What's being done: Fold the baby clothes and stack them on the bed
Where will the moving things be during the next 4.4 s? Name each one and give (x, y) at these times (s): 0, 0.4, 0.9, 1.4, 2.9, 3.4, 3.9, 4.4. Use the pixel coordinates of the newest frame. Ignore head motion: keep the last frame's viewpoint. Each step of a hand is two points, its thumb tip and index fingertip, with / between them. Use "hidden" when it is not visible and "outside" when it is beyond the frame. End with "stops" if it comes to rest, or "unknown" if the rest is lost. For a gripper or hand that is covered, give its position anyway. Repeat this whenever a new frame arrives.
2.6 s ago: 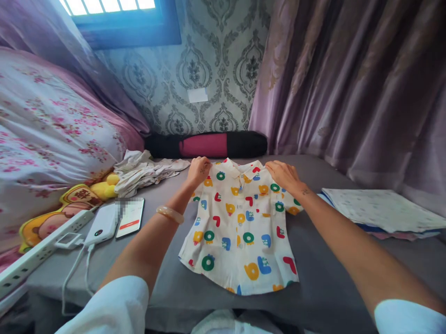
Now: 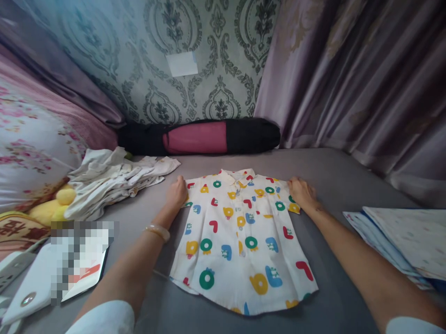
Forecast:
left hand: (184, 182)/(184, 182) (206, 174)/(208, 172) (224, 170)/(221, 172) (220, 174)/(220, 172) (188, 230)/(185, 237) (189, 228)/(188, 221) (185, 230)/(189, 225) (271, 232)/(269, 215)
right hand: (290, 182)/(290, 183) (264, 171)/(262, 172) (251, 172)/(251, 171) (251, 176)/(251, 170) (288, 227)/(291, 233) (287, 228)/(286, 218) (289, 232)/(282, 223) (291, 237)/(286, 229)

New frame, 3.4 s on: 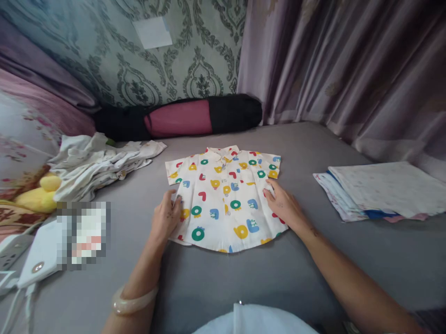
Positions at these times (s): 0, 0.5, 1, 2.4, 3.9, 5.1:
white baby shirt with colorful letters: (226, 197) (226, 196) (224, 195) (224, 194) (223, 197) (216, 197)
left hand: (180, 198)/(179, 194) (177, 201)/(181, 198) (253, 194)/(252, 182) (283, 170)/(274, 167) (247, 156)/(247, 158) (230, 170)/(229, 161)
right hand: (266, 190)/(267, 183) (268, 193)/(264, 187) (269, 196)/(266, 191) (269, 196)/(268, 194) (273, 190)/(266, 191) (257, 209)/(250, 193)

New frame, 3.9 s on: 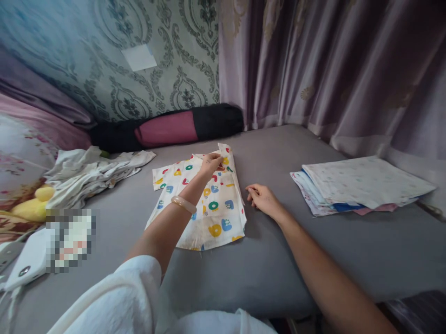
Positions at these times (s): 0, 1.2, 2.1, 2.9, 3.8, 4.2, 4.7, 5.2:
left hand: (224, 159)/(224, 161) (211, 173)/(211, 165) (210, 173)/(211, 166) (212, 174)/(212, 164) (205, 172)/(209, 166) (203, 174)/(207, 168) (203, 175)/(206, 168) (190, 210)/(193, 197)
right hand: (249, 190)/(244, 191) (233, 208)/(228, 193) (222, 168)/(225, 163) (229, 164)/(228, 159) (223, 159)/(223, 158) (212, 163)/(220, 157) (212, 173)/(219, 165) (211, 184)/(217, 174)

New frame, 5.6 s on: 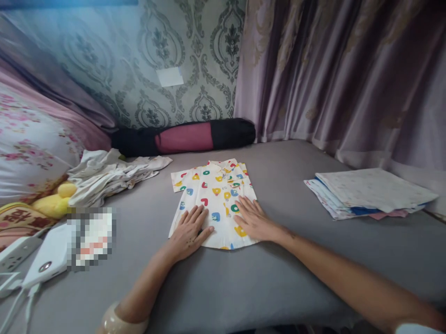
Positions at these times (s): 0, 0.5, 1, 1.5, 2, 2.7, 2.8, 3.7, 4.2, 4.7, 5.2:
white baby shirt with colorful letters: (216, 202) (218, 203) (218, 202) (219, 203) (219, 204) (218, 205) (217, 204) (216, 203) (220, 203) (227, 202) (228, 202)
left hand: (211, 229)/(209, 210) (202, 220)/(201, 209) (193, 213)/(192, 210) (185, 205)/(188, 206) (180, 208)/(179, 209) (180, 207)/(179, 214) (180, 207)/(178, 214) (185, 202)/(184, 207) (187, 199)/(192, 209) (192, 206)/(195, 208) (205, 223)/(206, 208)
right hand: (234, 216)/(235, 202) (233, 210)/(230, 212) (220, 189)/(223, 180) (219, 184)/(222, 180) (192, 184)/(196, 176) (187, 177)/(189, 176) (179, 180)/(182, 179) (194, 169)/(190, 171) (209, 171)/(206, 169) (221, 179)/(220, 176) (196, 187)/(199, 180)

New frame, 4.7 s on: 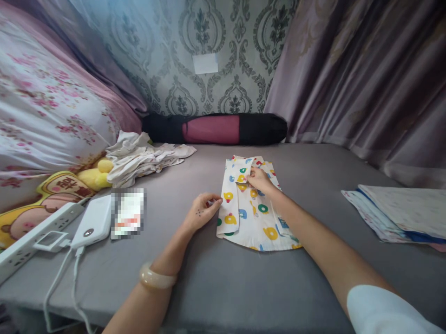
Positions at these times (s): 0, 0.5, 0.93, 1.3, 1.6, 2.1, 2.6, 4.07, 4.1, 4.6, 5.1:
left hand: (221, 200)/(223, 202) (233, 219)/(233, 204) (233, 220)/(235, 209) (232, 216)/(234, 207) (227, 208)/(228, 200) (223, 207)/(224, 200) (237, 226)/(234, 206) (221, 198)/(223, 201) stops
right hand: (248, 176)/(246, 173) (222, 181)/(223, 174) (221, 170)/(225, 164) (221, 168)/(225, 163) (220, 167)/(224, 162) (223, 172)/(226, 165) (223, 176)/(227, 169) (248, 165)/(253, 158) (248, 165)/(253, 157) (242, 163)/(244, 155) (237, 165)/(236, 161)

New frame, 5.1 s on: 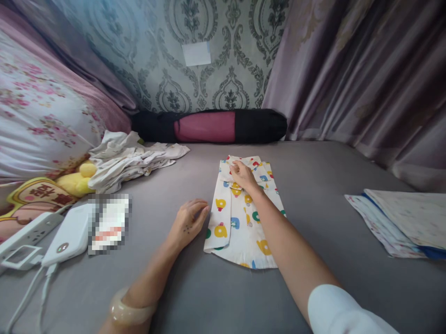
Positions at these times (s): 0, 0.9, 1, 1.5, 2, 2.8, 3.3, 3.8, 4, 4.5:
left hand: (209, 207)/(212, 210) (219, 219)/(221, 214) (221, 224)/(223, 215) (221, 224)/(224, 216) (221, 224)/(223, 216) (221, 225)/(223, 216) (221, 224)/(224, 216) (221, 224)/(223, 216) (221, 224)/(224, 217) (224, 230)/(225, 218)
right hand: (231, 168)/(230, 162) (221, 170)/(226, 167) (220, 168)/(224, 162) (218, 169)/(223, 164) (221, 166)/(224, 161) (224, 170)/(228, 163) (233, 171)/(237, 164) (236, 171)/(239, 165) (234, 173)/(237, 167) (232, 177)/(235, 169)

